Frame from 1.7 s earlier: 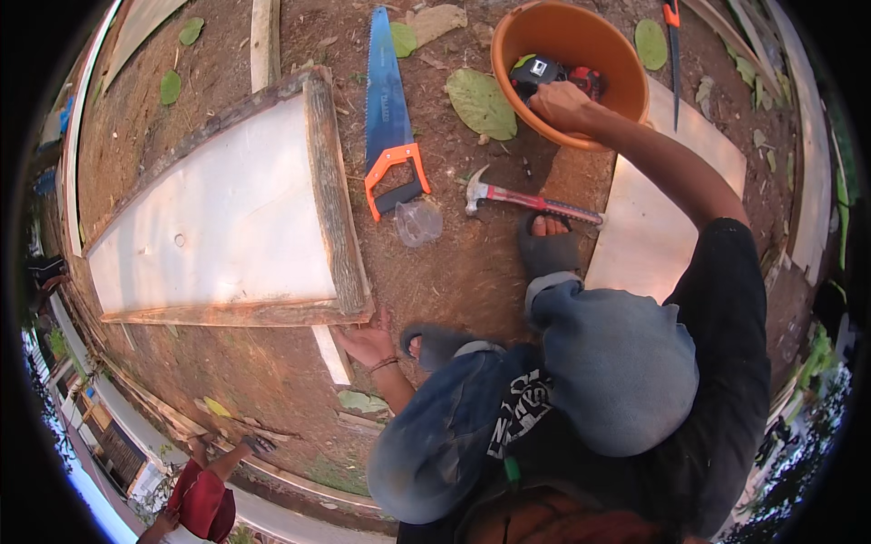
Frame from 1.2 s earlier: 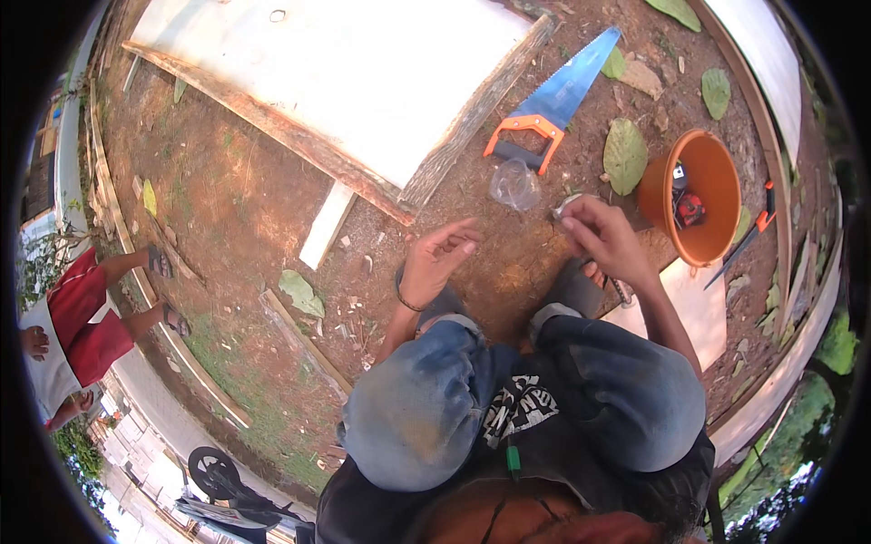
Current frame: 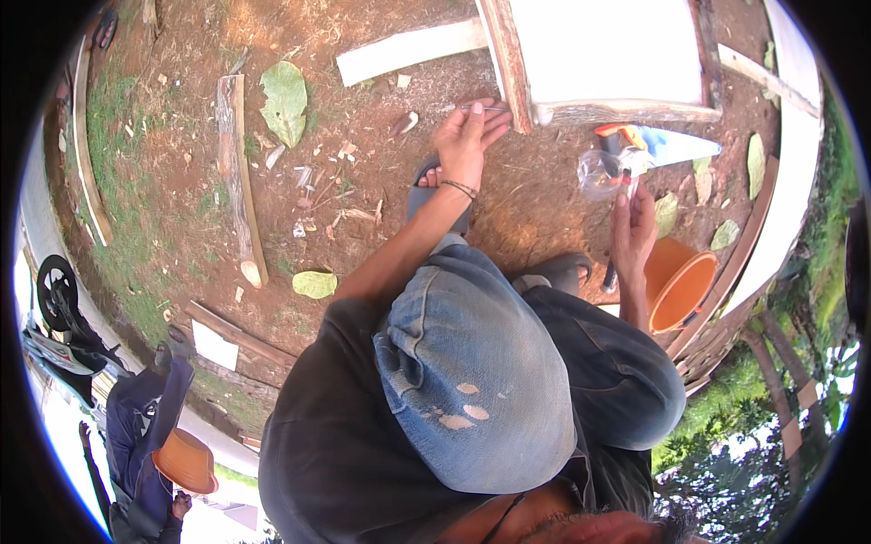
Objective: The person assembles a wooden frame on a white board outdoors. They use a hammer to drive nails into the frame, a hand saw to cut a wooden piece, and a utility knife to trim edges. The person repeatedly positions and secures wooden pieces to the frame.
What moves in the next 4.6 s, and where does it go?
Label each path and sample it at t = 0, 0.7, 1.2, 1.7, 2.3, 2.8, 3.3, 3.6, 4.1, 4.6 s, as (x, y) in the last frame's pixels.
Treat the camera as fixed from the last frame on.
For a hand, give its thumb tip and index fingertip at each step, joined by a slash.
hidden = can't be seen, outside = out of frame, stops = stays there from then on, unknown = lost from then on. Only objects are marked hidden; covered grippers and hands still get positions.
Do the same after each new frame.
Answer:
claw hammer with red, white and blue handle: (627, 201) (587, 145) (593, 150) (621, 133) (759, 144) (685, 120) (584, 108) (582, 117) (491, 95) (455, 61)
left hand: (477, 104)/(489, 102) (510, 101)/(488, 112) (540, 102)/(497, 97) (541, 109)/(498, 99) (551, 114)/(504, 102) (561, 109)/(512, 100) (460, 102)/(487, 99) (500, 95)/(523, 101) (515, 105)/(533, 108) (526, 102)/(539, 104)
right hand: (621, 196)/(630, 180) (582, 154)/(595, 115) (583, 154)/(597, 117) (604, 125)/(623, 102) (755, 117)/(750, 108) (686, 93)/(667, 77) (576, 84)/(577, 99) (577, 99)/(581, 109) (518, 88)/(541, 86) (496, 54)/(499, 34)

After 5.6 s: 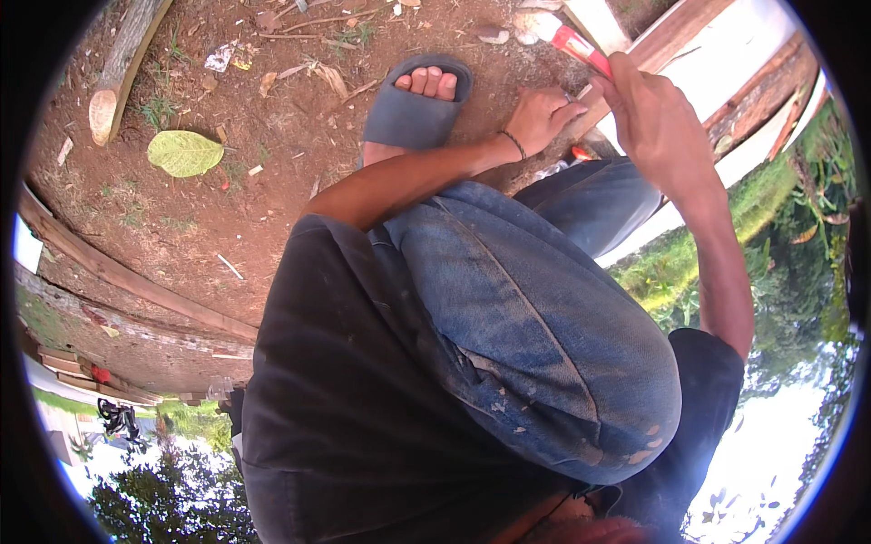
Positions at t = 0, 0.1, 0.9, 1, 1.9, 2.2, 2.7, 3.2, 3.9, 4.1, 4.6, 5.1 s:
claw hammer with red, white and blue handle: (608, 71) (605, 89) (612, 56) (603, 70) (719, 224) (704, 291) (533, 459) (520, 322) (528, 322) (520, 304) (563, 244) (595, 40)
left hand: (581, 111)/(576, 111) (580, 114)/(573, 115) (589, 150)/(563, 123) (588, 148)/(563, 127) (535, 138)/(546, 94) (614, 173)/(634, 172) (563, 139)/(585, 156) (563, 114)/(562, 124) (549, 107)/(564, 108) (557, 100)/(566, 117) (581, 59)/(543, 118) (572, 85)/(544, 114)
right hand: (602, 80)/(619, 83) (604, 96)/(623, 102) (603, 64)/(616, 60) (600, 84)/(613, 80) (723, 221)/(704, 212) (711, 298)/(702, 281) (555, 451)/(548, 447) (523, 325)/(519, 311) (538, 316)/(543, 303) (531, 299)/(537, 287) (557, 248)/(570, 237) (546, 63)/(574, 65)

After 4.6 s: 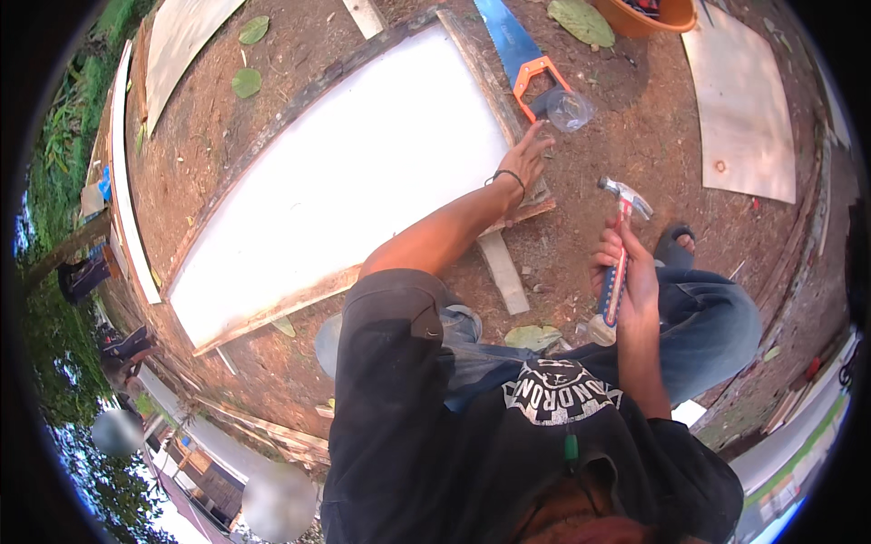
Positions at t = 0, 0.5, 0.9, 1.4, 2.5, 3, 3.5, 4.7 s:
claw hammer with red, white and blue handle: (619, 248) (525, 298) (507, 282) (508, 301) (528, 298) (526, 302) (503, 272) (513, 294)
left hand: (496, 211)/(538, 159) (503, 178)/(532, 155) stops
right hand: (624, 222)/(611, 216) (552, 292)/(540, 286) (526, 278)/(509, 272) (521, 299)/(508, 287) (535, 289)/(518, 290) (535, 302)/(521, 296) (513, 282)/(495, 277) (525, 295)/(508, 289)

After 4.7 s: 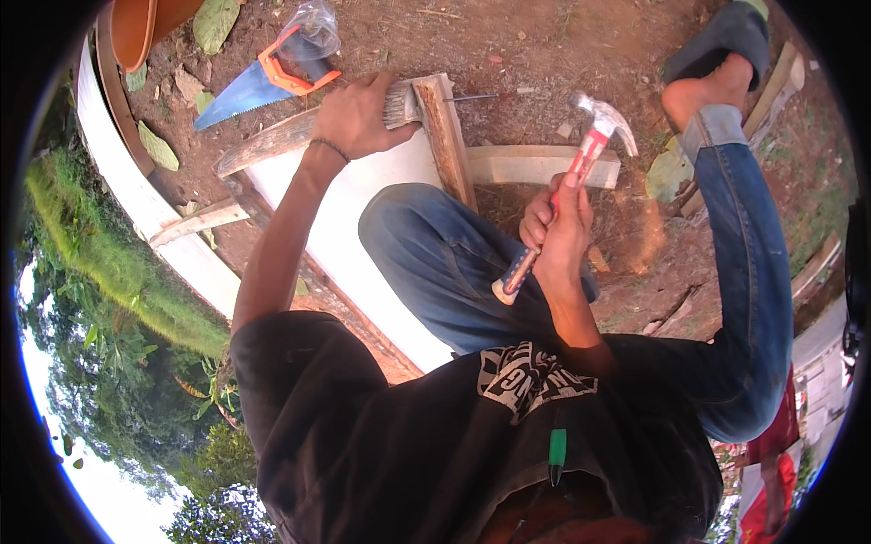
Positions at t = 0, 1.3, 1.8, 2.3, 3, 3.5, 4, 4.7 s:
claw hammer with red, white and blue handle: (568, 188) (610, 185) (520, 184) (602, 199) (507, 181) (607, 193) (525, 186) (606, 197)
left hand: (410, 122)/(389, 79) (404, 127)/(386, 84) (400, 126)/(383, 84) (411, 142)/(385, 83) stops
right hand: (580, 172)/(557, 190) (596, 171)/(576, 186) (548, 172)/(531, 197) (579, 175)/(558, 192) (558, 179)/(542, 199) (602, 172)/(579, 191) (558, 173)/(540, 193) (546, 175)/(533, 199)

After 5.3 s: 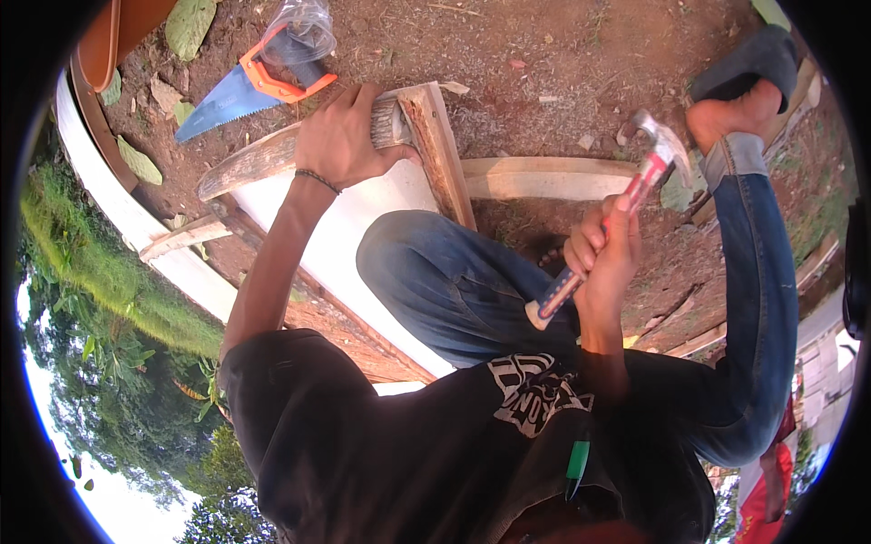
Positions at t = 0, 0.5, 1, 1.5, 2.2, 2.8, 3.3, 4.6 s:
claw hammer with red, white and blue handle: (619, 211) (482, 211) (602, 209) (501, 224) (568, 171) (573, 62) outside (267, 298)
left hand: (417, 153)/(376, 89) (416, 149)/(375, 87) (414, 149)/(377, 83) (414, 152)/(377, 90) (451, 69)/(419, 78) (459, 56)/(447, 52) (437, 231)/(415, 216) (740, 146)/(746, 171)
right hand: (613, 196)/(596, 211) (495, 211)/(492, 238) (571, 176)/(554, 201) (491, 211)/(495, 242) (556, 162)/(551, 179) (545, 47)/(545, 59) outside (242, 327)/(242, 315)

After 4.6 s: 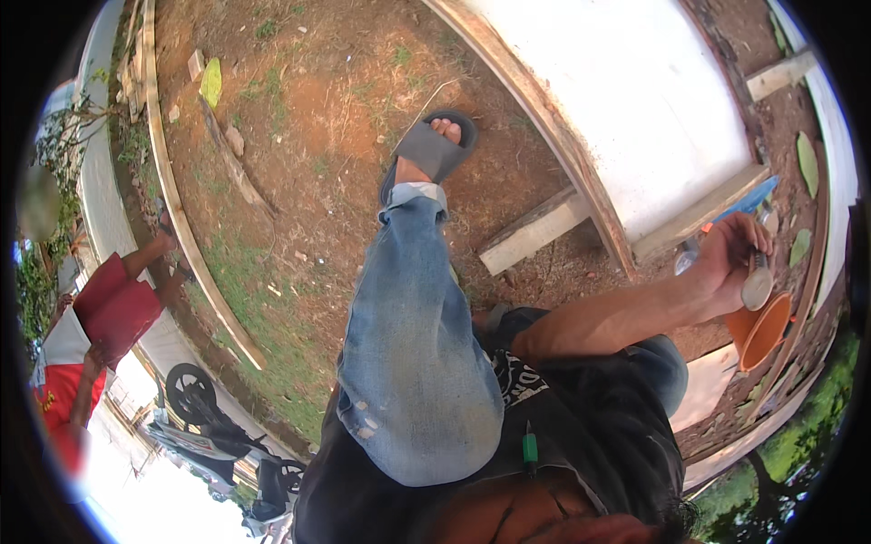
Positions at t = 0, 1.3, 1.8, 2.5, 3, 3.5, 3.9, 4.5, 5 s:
claw hammer with red, white and blue handle: (753, 258) (706, 315) (701, 292) (687, 310) (700, 287) (709, 280) (716, 274) (721, 314) (735, 271)
short bark-covered wooden piece: hidden (608, 61) (612, 43) (612, 3) outside (598, 11) outside outside outside
left hand: (400, 302)/(368, 292) (576, 86)/(571, 15) (547, 69)/(516, 45) (584, 28)/outside (550, 20)/outside (561, 41)/(531, 16) (561, 33)/(531, 11) (568, 44)/(551, 14) (571, 26)/outside
right hand: (776, 260)/(772, 259) (716, 311)/(713, 305) (713, 283)/(706, 283) (697, 305)/(697, 297) (714, 283)/(710, 276) (723, 234)/(717, 231) (727, 271)/(726, 260) (736, 311)/(730, 302) (756, 266)/(758, 256)

